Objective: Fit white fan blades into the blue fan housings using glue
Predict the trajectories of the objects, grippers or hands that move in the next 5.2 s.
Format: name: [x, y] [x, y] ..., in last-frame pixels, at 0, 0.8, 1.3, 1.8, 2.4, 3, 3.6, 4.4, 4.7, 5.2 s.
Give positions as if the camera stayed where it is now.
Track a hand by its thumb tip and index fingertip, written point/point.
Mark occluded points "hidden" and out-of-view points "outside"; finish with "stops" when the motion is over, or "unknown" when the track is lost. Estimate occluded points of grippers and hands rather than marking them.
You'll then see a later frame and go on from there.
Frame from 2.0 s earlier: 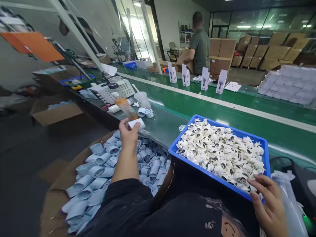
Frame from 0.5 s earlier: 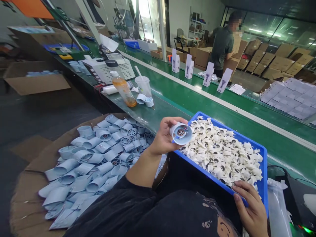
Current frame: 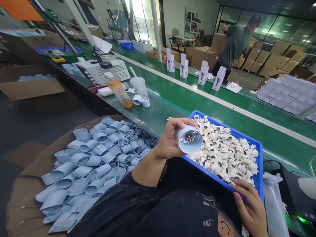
light blue fan housing: [190, 140] [218, 181] [202, 163] [215, 181] [213, 174] [215, 175] [214, 172] [212, 169] [211, 176] [215, 167]
white fan blade: hidden hidden hidden [224, 164] [237, 173] [215, 175] [214, 172] [212, 169] hidden hidden
left hand: [195, 151]/[183, 130] [213, 186]/[225, 171] [207, 176]/[203, 155] [215, 201]/[223, 176] [218, 191]/[223, 169] [221, 181]/[223, 170] [215, 176]/[218, 164] [215, 174]/[218, 161] [212, 178]/[220, 168] [208, 170]/[225, 163]
right hand: [235, 193]/[231, 187] [213, 193]/[225, 171] [242, 162]/[239, 161] [225, 165]/[227, 160] [239, 174]/[231, 166] [215, 180]/[214, 178] [212, 194]/[213, 172] [215, 189]/[214, 172] [211, 175]/[213, 174] [211, 167]/[212, 166]

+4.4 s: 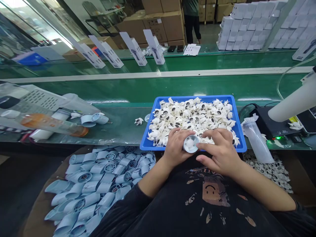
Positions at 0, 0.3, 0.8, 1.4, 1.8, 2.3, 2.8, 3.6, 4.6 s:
light blue fan housing: [191, 144] [195, 149] [197, 139] [194, 148] [197, 148] [201, 149] [198, 148] [192, 139] [125, 127]
white fan blade: [191, 144] hidden hidden hidden hidden hidden hidden [198, 140] hidden
left hand: [198, 145]/[195, 133] [197, 149]/[200, 137] [191, 145]/[201, 131] [191, 158]/[187, 139] [195, 153]/[196, 138] [201, 158]/[204, 145] [200, 157]/[202, 143] [186, 135]/[192, 130] [126, 126]/[114, 118]
right hand: [195, 161]/[193, 144] [194, 148]/[197, 146] [196, 140]/[195, 139] [200, 148]/[195, 147] [205, 154]/[199, 154] [203, 146]/[203, 148] [204, 147]/[202, 149] [206, 164]/[196, 144] [212, 156]/[206, 155]

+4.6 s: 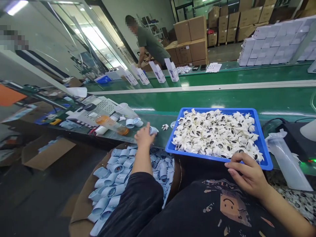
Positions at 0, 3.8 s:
left hand: [155, 131]/[147, 123] [176, 128]/[178, 118]

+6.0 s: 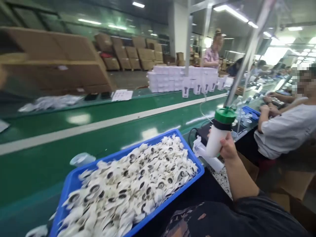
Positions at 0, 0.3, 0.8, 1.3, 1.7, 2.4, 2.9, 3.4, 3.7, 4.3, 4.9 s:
light blue fan housing: hidden hidden hidden [177, 191] [183, 190] [182, 189] [162, 190] [119, 198] [118, 196] [132, 192] [144, 203]
white glue dispenser with green cap: [220, 133] [218, 137] [215, 132] [208, 124] [198, 138] [193, 139] [206, 133] [200, 134] stops
right hand: [223, 141]/[218, 127] [222, 145]/[217, 128] [214, 142]/[213, 126] [218, 137]/[192, 136] [193, 148]/[179, 147] [188, 152]/[179, 147] [203, 143]/[198, 133] [160, 170]/[150, 168] [161, 164]/[163, 167] [160, 161]/[156, 160] [145, 205]/[141, 204]

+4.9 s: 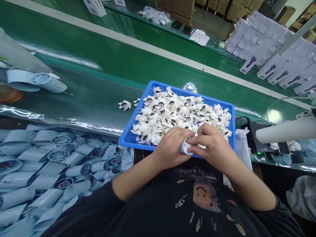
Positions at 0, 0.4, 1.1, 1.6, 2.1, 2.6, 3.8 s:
light blue fan housing: [188, 145] [180, 140] [156, 137] [170, 132] [8, 90] [85, 90] [169, 138]
white fan blade: [188, 145] [180, 140] [162, 137] [168, 131] [135, 117] [98, 101] [98, 101]
left hand: [194, 147]/[197, 137] [190, 145]/[187, 131] [166, 140]/[163, 127] [178, 137]/[174, 122] [33, 91]/outside [92, 92]/[85, 78] [172, 147]/[168, 126]
right hand: [187, 146]/[185, 144] [184, 149]/[185, 149] [159, 158]/[158, 140] [178, 149]/[175, 135] [205, 148]/[203, 139] [199, 148]/[194, 141] [200, 156]/[194, 151]

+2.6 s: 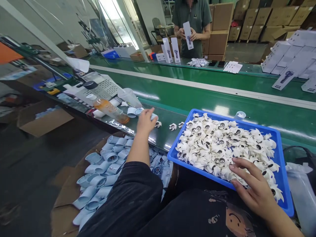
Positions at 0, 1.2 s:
light blue fan housing: [154, 117] [207, 161]
left hand: [157, 118]/[155, 110] [207, 170]/[208, 152]
right hand: [234, 178]/[229, 168] [236, 188]/[229, 180]

